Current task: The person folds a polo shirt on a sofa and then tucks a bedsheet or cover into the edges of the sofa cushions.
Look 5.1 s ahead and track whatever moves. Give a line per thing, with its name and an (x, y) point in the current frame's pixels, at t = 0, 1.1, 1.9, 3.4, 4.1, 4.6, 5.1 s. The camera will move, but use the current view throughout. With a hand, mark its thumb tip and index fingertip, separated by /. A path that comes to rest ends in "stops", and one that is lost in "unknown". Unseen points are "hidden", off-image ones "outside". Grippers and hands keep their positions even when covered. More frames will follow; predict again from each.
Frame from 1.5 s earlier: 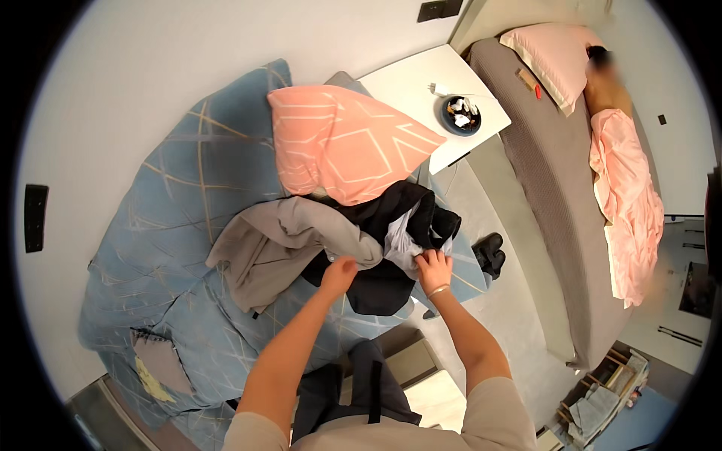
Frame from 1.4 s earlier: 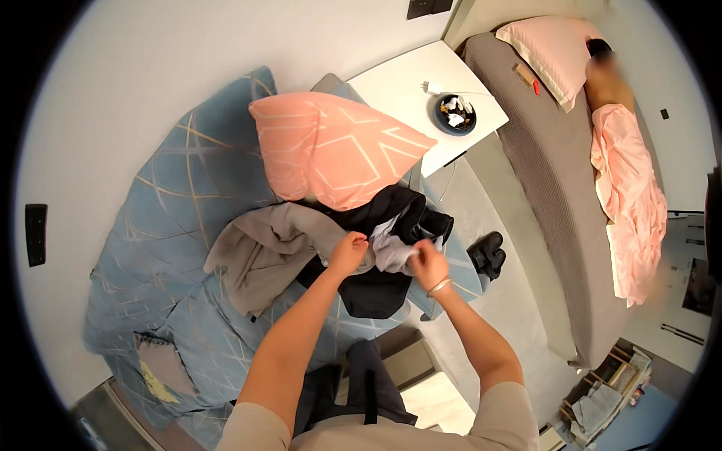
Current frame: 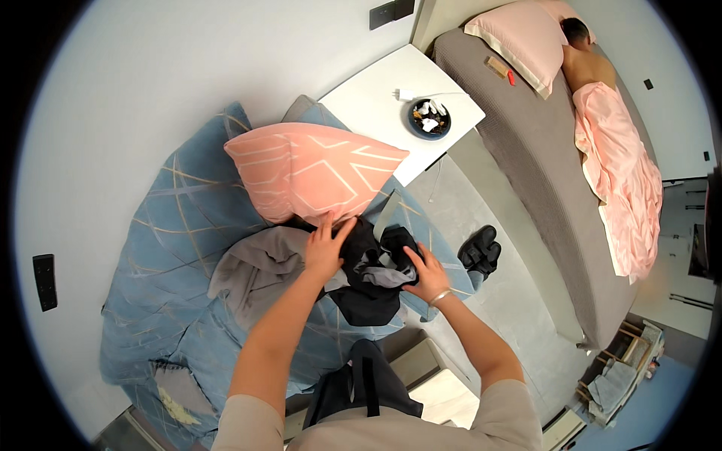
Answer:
black shorts: (367, 271) (379, 264) outside (312, 340) (299, 345) (303, 347) (383, 305)
left hand: (338, 256)/(346, 222) (346, 233)/(337, 214) outside (309, 372)/(302, 359) (283, 350)/(290, 343) (291, 361)/(292, 359) (351, 340)/(349, 320)
right hand: (412, 284)/(410, 248) (421, 257)/(432, 242) outside (367, 322)/(367, 307) (309, 376)/(304, 352) (321, 349)/(327, 341) (413, 310)/(424, 292)

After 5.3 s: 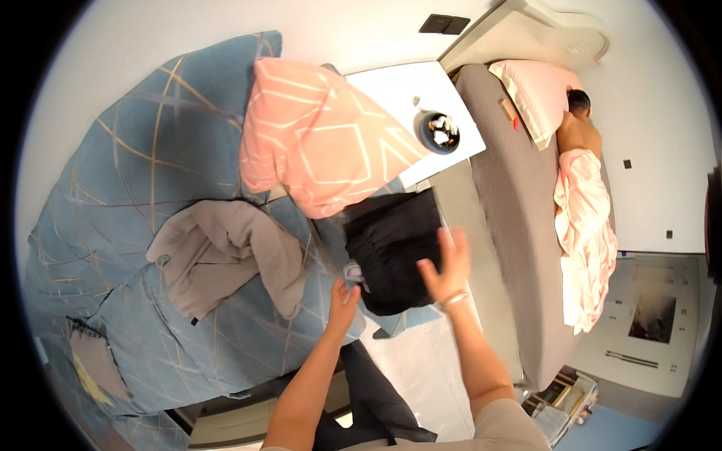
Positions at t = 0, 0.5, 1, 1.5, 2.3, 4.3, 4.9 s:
gray polo shirt: (226, 250) (226, 250) (234, 252) (192, 293) outside (221, 342) (249, 296)
left hand: (358, 292)/(345, 282) (264, 307)/(244, 305) (300, 304)/(297, 290) (262, 353)/(255, 335) unknown
right hand: (423, 269)/(445, 237) (405, 277)/(411, 248) (296, 289)/(301, 274) (285, 317)/(287, 306) (276, 450)/outside (260, 271)/(257, 249) (291, 268)/(293, 261)

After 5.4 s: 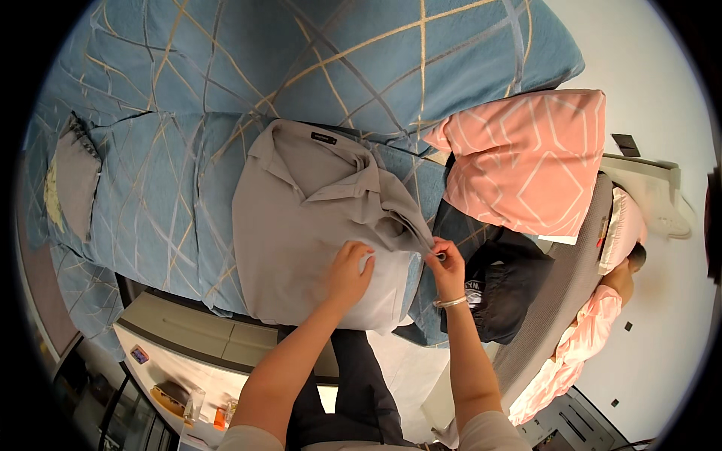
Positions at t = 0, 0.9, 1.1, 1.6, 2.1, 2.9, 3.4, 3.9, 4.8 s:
gray polo shirt: (322, 231) (320, 231) (320, 231) (319, 223) (354, 228) (337, 223) (328, 220) (290, 200) (280, 223)
left hand: (373, 262)/(369, 252) (384, 259)/(371, 228) (254, 268)/(234, 260) (271, 282)/(268, 280) (290, 241)/(286, 233) (301, 246)/(300, 242) (286, 213)/(283, 209) (221, 177)/(225, 175) (198, 219)/(194, 218)
right hand: (428, 257)/(434, 251) (475, 257)/(488, 248) (379, 261)/(381, 252) (274, 264)/(287, 242) (370, 240)/(364, 233) (338, 201)/(336, 198) (335, 186)/(335, 185) (245, 197)/(253, 194) (284, 176)/(293, 162)

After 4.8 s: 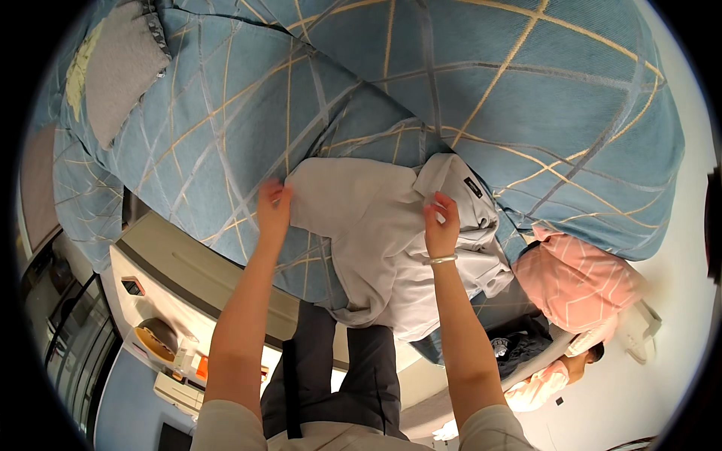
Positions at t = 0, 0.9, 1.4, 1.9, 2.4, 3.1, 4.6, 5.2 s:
gray polo shirt: (393, 239) (406, 241) (396, 239) (384, 250) (429, 262) (433, 251) (485, 287) (489, 286)
left hand: (292, 188)/(281, 182) (334, 312)/(331, 304) (313, 328)/(313, 321) (269, 320)/(268, 318) (379, 192)/(381, 177) (450, 157)/(438, 145) (520, 229)/(524, 230) (517, 224)/(518, 220)
right hand: (426, 205)/(437, 192) (437, 326)/(439, 327) (406, 331)/(412, 334) (412, 345)/(414, 341) (489, 273)/(491, 273) (520, 211)/(531, 210) (500, 306)/(498, 301) (531, 303)/(530, 297)

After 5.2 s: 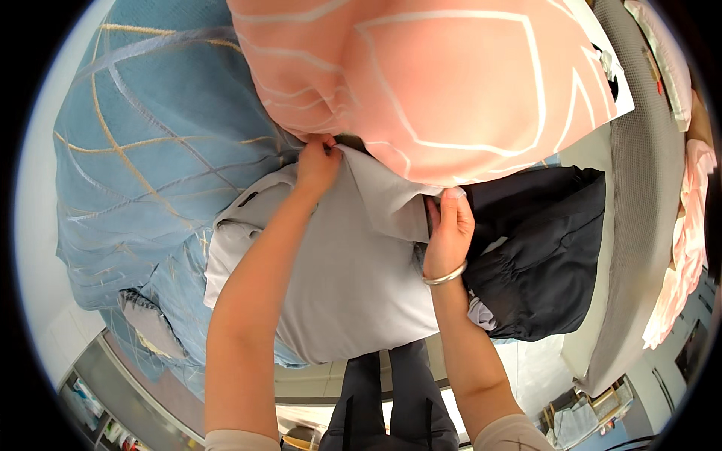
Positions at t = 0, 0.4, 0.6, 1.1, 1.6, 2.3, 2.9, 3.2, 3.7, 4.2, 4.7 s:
gray polo shirt: (344, 254) (317, 262) (326, 262) (318, 261) (311, 268) (279, 288) (276, 288) (262, 297) (321, 264) (274, 274) (279, 296)
left hand: (334, 150)/(330, 145) (322, 157)/(321, 152) (291, 179)/(291, 169) (329, 183)/(320, 184) (309, 227)/(298, 213) (243, 322)/(245, 324) (251, 308)/(249, 305) (252, 324)/(242, 319) (226, 242)/(224, 237) (168, 237)/(170, 233) (231, 322)/(227, 320)
right hand: (451, 190)/(436, 187) (349, 277)/(337, 249) (328, 342)/(314, 324) (391, 259)/(384, 230) (381, 272)/(360, 252) (304, 321)/(290, 311) (237, 304)/(230, 288) (237, 300)/(232, 293) (341, 163)/(357, 140) (291, 143)/(286, 134) (388, 253)/(367, 250)

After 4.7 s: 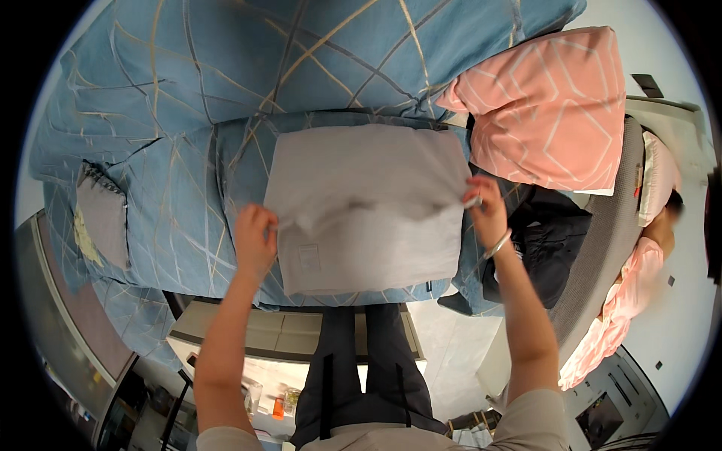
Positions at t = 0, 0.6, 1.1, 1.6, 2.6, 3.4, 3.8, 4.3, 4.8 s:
gray polo shirt: (368, 210) (367, 227) (366, 227) (374, 223) (415, 216) (405, 238) (413, 257) (557, 258) (538, 251)
left hand: (271, 226)/(271, 221) (290, 297)/(291, 293) (290, 264)/(280, 264) (317, 240)/(306, 242) (365, 203)/(346, 194) (376, 290)/(369, 284) (384, 299)/(367, 282) (508, 312)/(499, 291) (488, 315)/(485, 300)
right hand: (473, 207)/(467, 198) (445, 275)/(443, 268) (402, 274)/(402, 261) (306, 278)/(326, 255) (438, 261)/(454, 249) (427, 247)/(445, 237) (419, 281)/(420, 267) (577, 296)/(579, 280) (558, 295)/(575, 283)

